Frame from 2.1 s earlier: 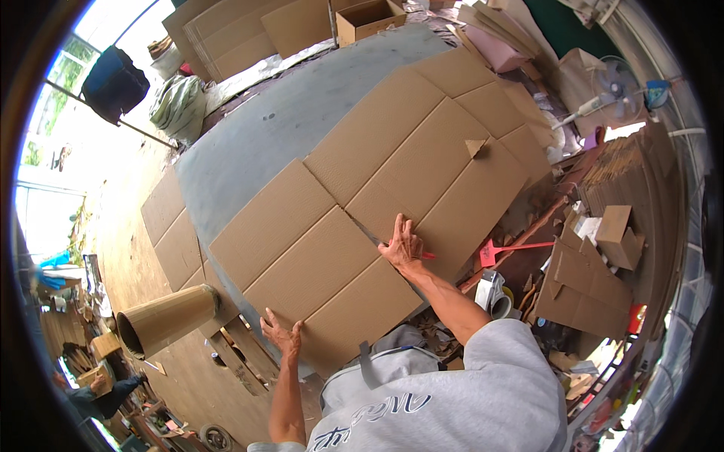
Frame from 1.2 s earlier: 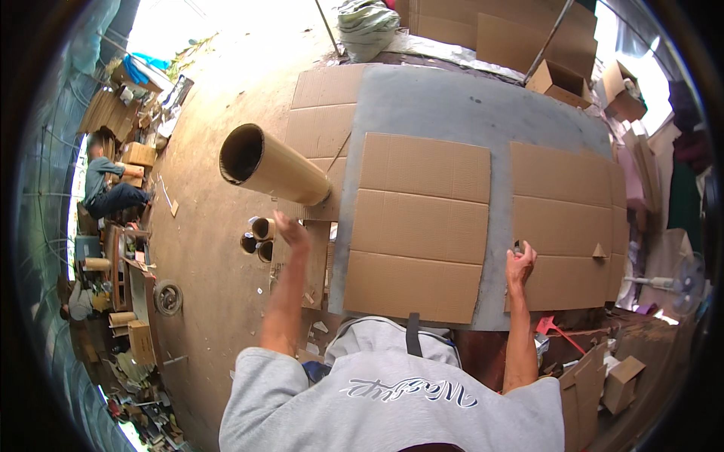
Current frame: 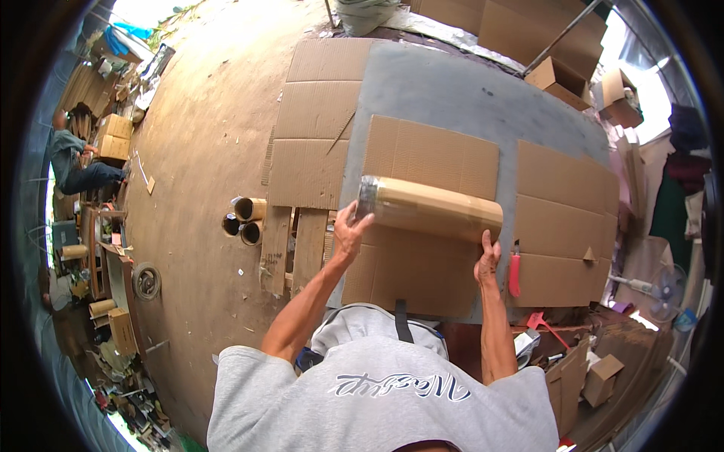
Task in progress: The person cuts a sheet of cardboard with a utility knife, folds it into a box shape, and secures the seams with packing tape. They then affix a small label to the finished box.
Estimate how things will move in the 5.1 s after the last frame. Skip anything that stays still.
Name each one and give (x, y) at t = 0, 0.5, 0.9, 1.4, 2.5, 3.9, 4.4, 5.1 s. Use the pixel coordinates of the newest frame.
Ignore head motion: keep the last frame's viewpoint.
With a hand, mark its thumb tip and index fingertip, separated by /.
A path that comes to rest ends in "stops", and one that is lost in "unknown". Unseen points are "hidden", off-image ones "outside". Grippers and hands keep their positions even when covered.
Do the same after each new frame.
creased cardboard sheet (box sleeve): (423, 226) (423, 226) (423, 226) (420, 208) (420, 253) (411, 286) (419, 276) (414, 267)
cardboard tube with taped end: (430, 209) (426, 216) (415, 211) (421, 213) (419, 216) (410, 259) hidden hidden
left hand: (369, 214)/(357, 203) (382, 223)/(351, 200) (414, 230)/(423, 204) (437, 223)/(437, 201) (435, 231)/(446, 211) (377, 322)/(381, 324) (405, 264)/(409, 268) (388, 273)/(388, 256)
right hand: (485, 231)/(489, 224) (481, 247)/(483, 241) (486, 195)/(497, 180) (450, 158)/(451, 127) (457, 203)/(440, 191) (432, 254)/(431, 235) (425, 261)/(427, 242) (437, 282)/(433, 258)

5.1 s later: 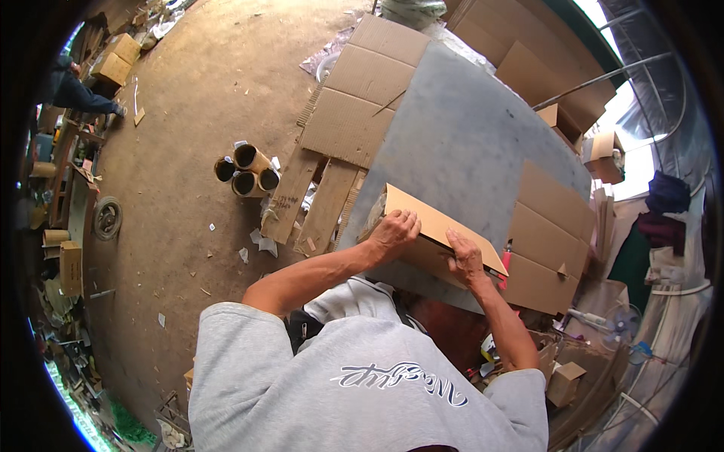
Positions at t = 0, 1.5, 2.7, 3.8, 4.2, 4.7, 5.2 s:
creased cardboard sheet (box sleeve): (432, 237) (441, 250) (432, 245) (445, 248) (445, 250) (460, 250) (461, 247)
tape dispenser with yellow tape roll: (490, 348) (490, 348) (435, 295) (464, 293) (450, 297) (443, 291) (449, 282)
left hand: (409, 238)/(414, 221) (409, 233)/(422, 220) (413, 236)/(425, 222) (435, 256)/(451, 248) (436, 265)/(450, 256) (465, 264)/(463, 269) (473, 257)/(461, 261)
right hand: (446, 257)/(448, 233) (449, 259)/(457, 250) (427, 306)/(428, 294) (451, 306)/(466, 290) (433, 311)/(451, 296) (428, 306)/(445, 288) (440, 295)/(448, 289)

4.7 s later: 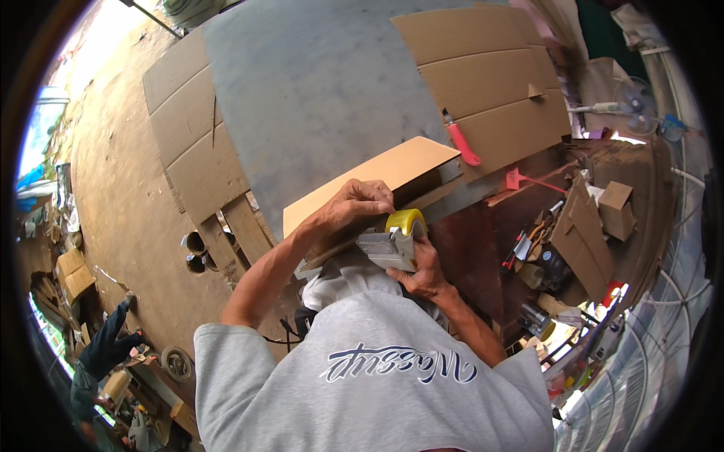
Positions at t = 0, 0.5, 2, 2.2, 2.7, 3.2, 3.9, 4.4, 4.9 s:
creased cardboard sheet (box sleeve): (373, 194) (369, 193) (365, 207) (365, 207) (368, 204) (370, 212) (372, 215) (377, 213) (386, 220)
tape dispenser with yellow tape roll: (395, 241) (390, 233) (396, 221) (398, 225) (402, 234) (408, 235) (409, 243) (405, 259) (409, 284)
left hand: (385, 210)/(390, 213) (385, 199)/(378, 211) (361, 144)/(359, 153) (365, 156)/(362, 161) (366, 173)/(359, 165) (367, 260)/(359, 204) (366, 224)/(363, 215) stops
right hand: (388, 271)/(393, 239) (384, 261)/(395, 240) (400, 213)/(395, 230) (400, 215)/(396, 235) (400, 219)/(397, 239) (406, 218)/(399, 232) (405, 224)/(396, 233) (407, 249)/(397, 258) (412, 280)/(406, 290)

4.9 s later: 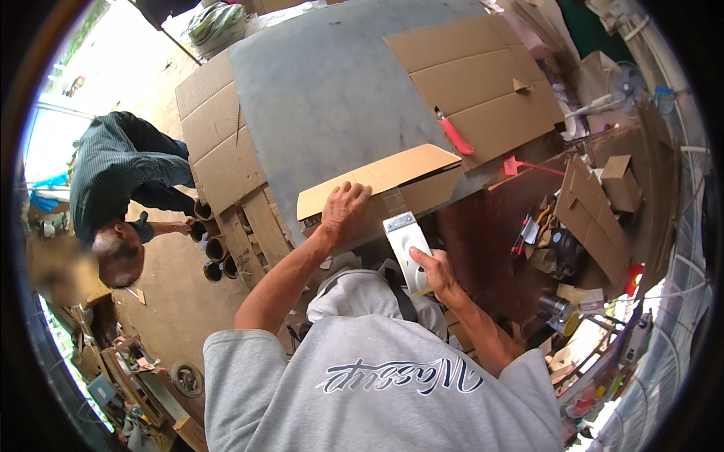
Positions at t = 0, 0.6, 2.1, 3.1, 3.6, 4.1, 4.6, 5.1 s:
tape dispenser with yellow tape roll: (409, 252) (392, 237) (401, 249) (468, 264) (453, 235) (450, 220) (445, 221) (453, 224)
left hand: (367, 209)/(367, 192) (362, 200)/(363, 186) (393, 198)/(387, 180) (471, 233)/(469, 234) (423, 156)/(419, 157) (418, 153)/(414, 153) (399, 155)/(403, 141) (416, 184)/(418, 160)
right hand: (413, 248)/(409, 265) (394, 231)/(396, 244) (390, 228)/(394, 230) (473, 280)/(472, 261) (461, 235)/(450, 242) (457, 215)/(446, 226) (451, 215)/(443, 230) (463, 218)/(451, 232)

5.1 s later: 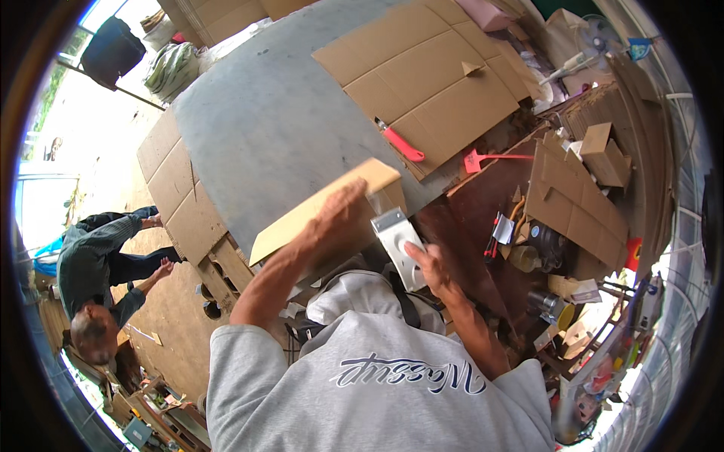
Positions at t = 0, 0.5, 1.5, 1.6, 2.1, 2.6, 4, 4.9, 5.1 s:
tape dispenser with yellow tape roll: (402, 249) (401, 244) (408, 255) (412, 260) (394, 295) (327, 280) (326, 274) (337, 292) (339, 283)
left hand: (362, 210)/(362, 183) (357, 197)/(354, 178) (380, 246)/(380, 239) (377, 238)/(378, 233) (379, 273)/(382, 271) (286, 219)/(287, 217) (306, 259)/(297, 228) (296, 254)/(290, 234) (299, 262)/(306, 241)
right hand: (409, 243)/(403, 256) (403, 238)/(412, 254) (406, 254)/(415, 259) (414, 268)/(420, 263) (396, 314)/(410, 298) (329, 281)/(335, 288) (324, 265)/(325, 274) (333, 283)/(349, 295) (331, 272)/(342, 281)

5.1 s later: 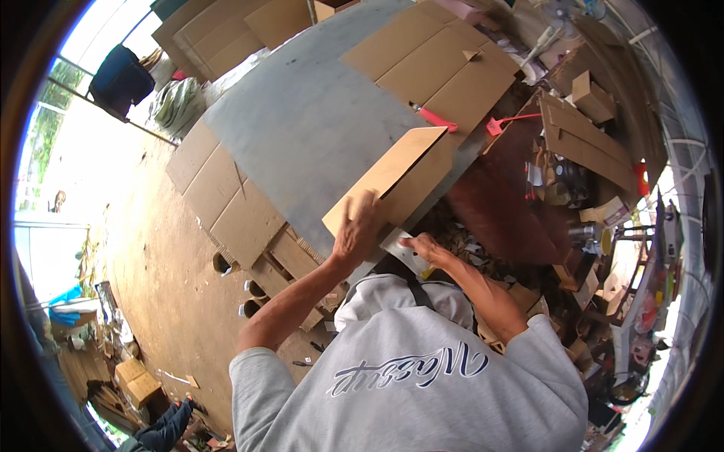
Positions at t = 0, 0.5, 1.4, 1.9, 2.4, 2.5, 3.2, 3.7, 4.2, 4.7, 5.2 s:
creased cardboard sheet (box sleeve): (390, 186) (389, 189) (363, 158) (357, 163) (357, 163) (357, 163) (360, 164) (362, 163) (363, 164) stops
tape dispenser with yellow tape roll: (408, 252) (429, 262) (464, 222) (449, 255) (359, 274) (355, 273) (371, 268) (372, 267) (390, 266) (440, 247) (422, 204)
left hand: (371, 231)/(377, 207) (397, 255)/(403, 243) (354, 169)/(339, 163) (425, 231)/(429, 234) (334, 243)/(338, 248) (326, 232)/(330, 237) (340, 204)/(341, 203) (337, 195)/(326, 182) (369, 205)/(351, 167) (366, 214)/(352, 173) (366, 218)/(355, 174)
right hand: (400, 241)/(409, 251) (424, 256)/(435, 266) (475, 233)/(469, 219) (456, 267)/(465, 259) (358, 279)/(376, 278) (354, 278)/(374, 279) (362, 281)/(380, 280) (363, 279)/(380, 276) (376, 283)/(392, 278) (428, 266)/(441, 254) (414, 214)/(420, 216)

